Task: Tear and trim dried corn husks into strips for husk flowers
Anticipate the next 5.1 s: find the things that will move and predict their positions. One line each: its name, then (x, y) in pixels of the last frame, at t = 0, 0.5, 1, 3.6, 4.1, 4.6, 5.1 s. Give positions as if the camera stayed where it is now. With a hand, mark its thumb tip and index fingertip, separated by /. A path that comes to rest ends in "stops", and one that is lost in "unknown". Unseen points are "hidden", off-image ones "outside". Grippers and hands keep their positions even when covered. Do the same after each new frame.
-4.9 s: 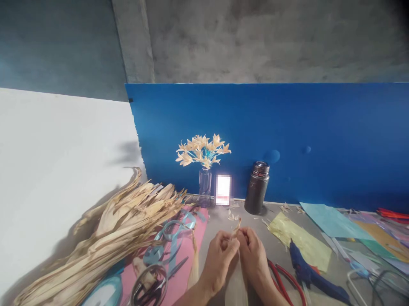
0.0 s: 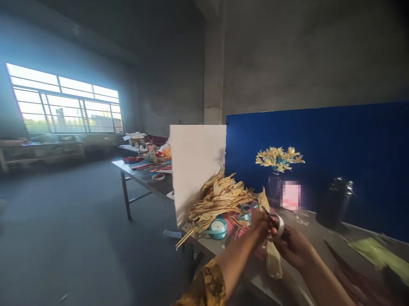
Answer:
pale dried corn husk: hidden hidden (263, 194) hidden (254, 231) (260, 196) (288, 213)
black-handled scissors: (271, 223) (257, 215) (285, 214) hidden hidden (332, 244) (312, 237)
thin white tape roll: (276, 225) (266, 221) (270, 227) hidden (245, 215) stops
right hand: (270, 222)/(271, 220) (271, 220)/(266, 214) (282, 217)/(277, 213) unknown

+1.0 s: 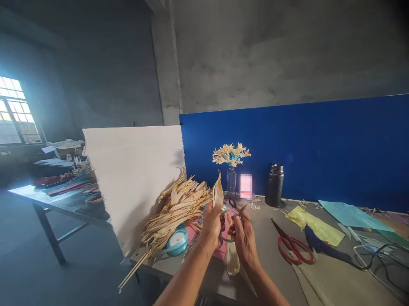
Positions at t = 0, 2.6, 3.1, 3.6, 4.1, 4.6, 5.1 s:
pale dried corn husk: (218, 196) hidden (213, 237) (216, 197) (243, 206) (242, 224) (241, 226)
black-handled scissors: (237, 211) hidden hidden (273, 229) (263, 224) (262, 223) (262, 221)
thin white tape roll: (228, 226) hidden (206, 220) stops

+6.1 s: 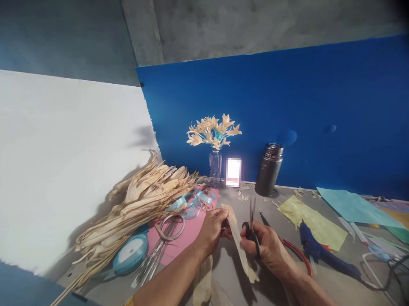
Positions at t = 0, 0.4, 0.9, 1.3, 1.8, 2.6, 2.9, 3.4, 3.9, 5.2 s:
pale dried corn husk: (239, 242) (239, 236) (239, 242) (233, 230) (237, 229) (223, 213) (225, 218) (206, 201) (225, 209) (238, 221)
black-handled scissors: (251, 228) (249, 231) (256, 219) (264, 223) (272, 229) (272, 227) (271, 224) (273, 225) (272, 229) (284, 233)
left hand: (232, 209)/(233, 222) (247, 236)/(243, 221) (245, 227)/(241, 232) (236, 218)/(232, 227) (238, 225)/(238, 223) (222, 209)/(221, 213) (229, 216)/(228, 214) (218, 202)/(213, 205) (227, 215)/(227, 221) (244, 218)/(240, 217)
right hand: (242, 242)/(243, 238) (241, 241)/(240, 237) (245, 227)/(249, 223) (257, 229)/(262, 231) (281, 237)/(287, 240) (282, 238)/(283, 235) (282, 235)/(286, 238) (282, 232)/(283, 227) (275, 235)/(280, 235) (243, 222)/(244, 228)

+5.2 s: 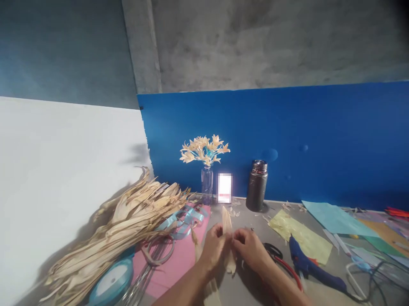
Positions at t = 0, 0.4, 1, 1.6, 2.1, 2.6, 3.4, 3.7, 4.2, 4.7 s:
pale dried corn husk: (228, 238) (230, 231) (230, 226) (227, 225) (226, 226) (233, 235) (234, 250) (238, 261) (239, 262) (233, 269)
right hand: (233, 239)/(235, 245) (234, 232)/(233, 238) (231, 230)/(233, 240) (235, 228)/(233, 232) (234, 233)/(231, 235) (235, 224)/(231, 225) (242, 224)/(240, 226) (241, 234)/(241, 240) (239, 228)/(240, 236) (239, 236)/(234, 238)

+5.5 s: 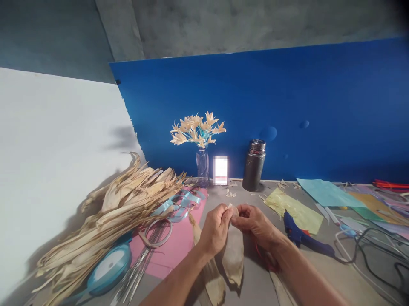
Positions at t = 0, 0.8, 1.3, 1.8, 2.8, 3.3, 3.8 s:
pale dried corn husk: (233, 248) (228, 240) (224, 230) (224, 206) (226, 208) (224, 207) (227, 221)
left hand: (230, 208)/(227, 222) (223, 203)/(221, 217) (216, 196)/(213, 209) (225, 209)/(224, 213) (232, 223)/(231, 235) (229, 224)/(229, 233) (229, 224)/(230, 243)
right hand: (230, 220)/(236, 220) (231, 224)/(236, 222) (228, 223)/(232, 225) (237, 207)/(237, 208) (237, 228)/(235, 233) (234, 227)/(236, 234) (237, 227)/(233, 230)

